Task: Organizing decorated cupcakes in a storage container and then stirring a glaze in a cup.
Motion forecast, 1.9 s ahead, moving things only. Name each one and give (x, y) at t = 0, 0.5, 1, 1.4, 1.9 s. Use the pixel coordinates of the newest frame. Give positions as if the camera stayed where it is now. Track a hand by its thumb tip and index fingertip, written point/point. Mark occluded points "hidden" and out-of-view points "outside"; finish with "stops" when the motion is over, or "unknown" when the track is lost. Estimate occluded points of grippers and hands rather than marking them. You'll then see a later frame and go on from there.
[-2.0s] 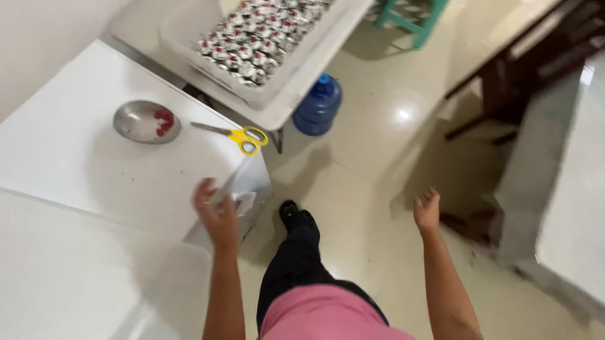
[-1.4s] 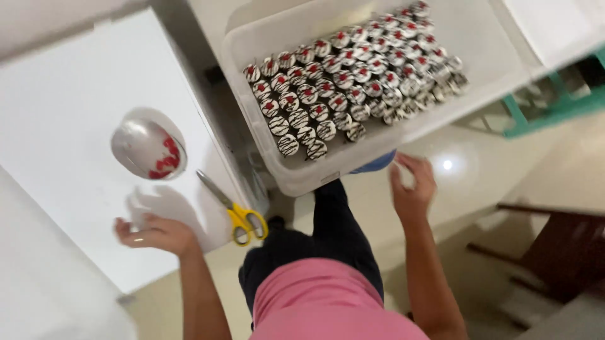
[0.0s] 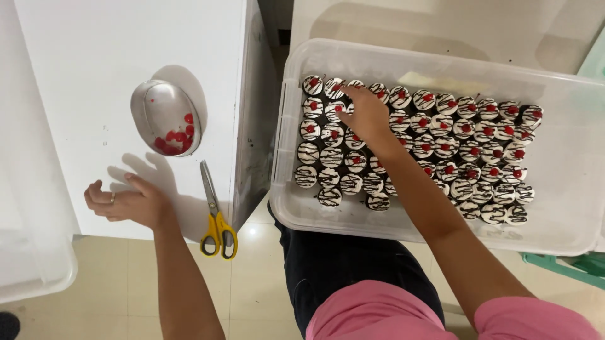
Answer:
right hand: (337, 112)/(340, 87) (360, 112)/(364, 89) (393, 113)/(399, 89) (394, 115)/(398, 95) (420, 118)/(428, 96)

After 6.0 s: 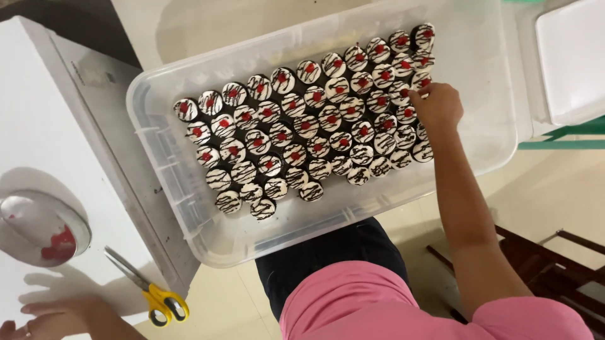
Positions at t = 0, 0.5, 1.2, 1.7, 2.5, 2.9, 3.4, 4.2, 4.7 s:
right hand: (409, 94)/(420, 94) (363, 123)/(375, 120) (302, 148)/(313, 144) (260, 158)/(274, 154) (248, 167)/(262, 161) (207, 178)/(223, 170) (253, 182)/(267, 177) (281, 183)/(294, 179) (340, 157)/(350, 154)

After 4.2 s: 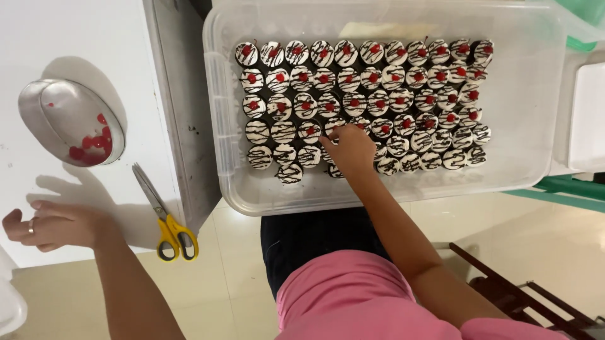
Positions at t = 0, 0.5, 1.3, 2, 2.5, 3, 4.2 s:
right hand: (320, 140)/(332, 141) (385, 128)/(394, 129) (390, 135)/(398, 137) (386, 138)/(394, 139) (385, 137)/(393, 139) (384, 138)/(391, 140) (378, 144)/(386, 143)

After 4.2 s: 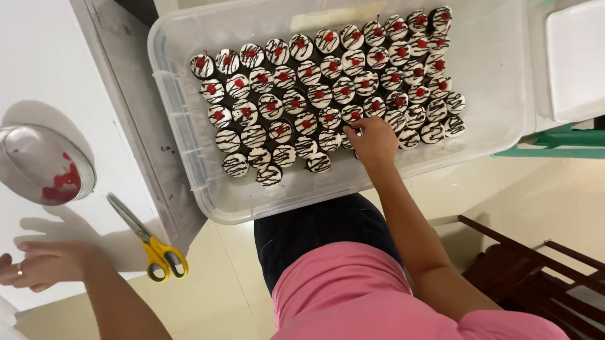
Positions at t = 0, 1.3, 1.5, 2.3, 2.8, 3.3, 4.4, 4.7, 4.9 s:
right hand: (346, 130)/(354, 127) (439, 128)/(446, 124) (439, 129)/(444, 125) (438, 129)/(443, 126) (438, 129)/(442, 126) (438, 128)/(442, 125) (303, 160)/(289, 136) (318, 148)/(310, 131) (330, 146)/(323, 129)

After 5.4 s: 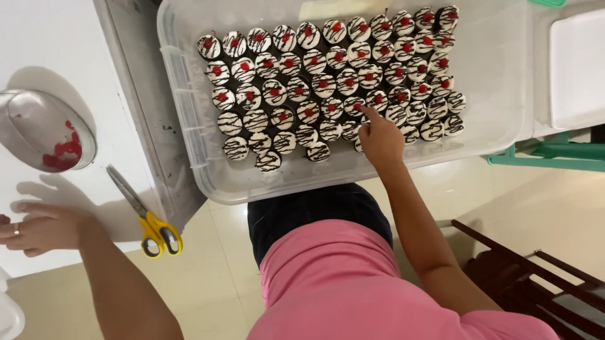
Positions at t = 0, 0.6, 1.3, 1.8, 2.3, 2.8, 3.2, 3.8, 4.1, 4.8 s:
left hand: (18, 208)/(5, 216) (17, 210)/(6, 215) (22, 213)/(6, 217) (21, 213)/(14, 218) (24, 215)/(26, 219) (24, 214)/(31, 219) (23, 213)/(20, 217) (22, 216)/(7, 218) (22, 212)/(6, 218) (17, 208)/(2, 216)
right hand: (366, 128)/(363, 110) (401, 117)/(409, 96) (442, 106)/(453, 85) (451, 108)/(458, 90) (449, 104)/(457, 79) (426, 91)/(424, 72) (394, 93)/(387, 74) (346, 103)/(337, 86) (320, 106)/(307, 90) (268, 112)/(249, 97)

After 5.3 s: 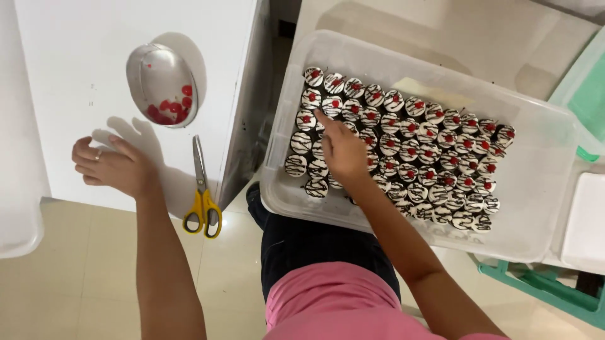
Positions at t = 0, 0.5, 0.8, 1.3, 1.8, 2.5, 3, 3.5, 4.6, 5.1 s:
right hand: (325, 137)/(316, 113) (322, 115)/(317, 96) (343, 121)/(340, 106) (366, 134)/(363, 117) (394, 138)/(396, 120) (428, 148)/(437, 130) (454, 155)/(461, 139) (474, 158)/(484, 143) (509, 145)/(517, 131) (488, 136)/(489, 121)

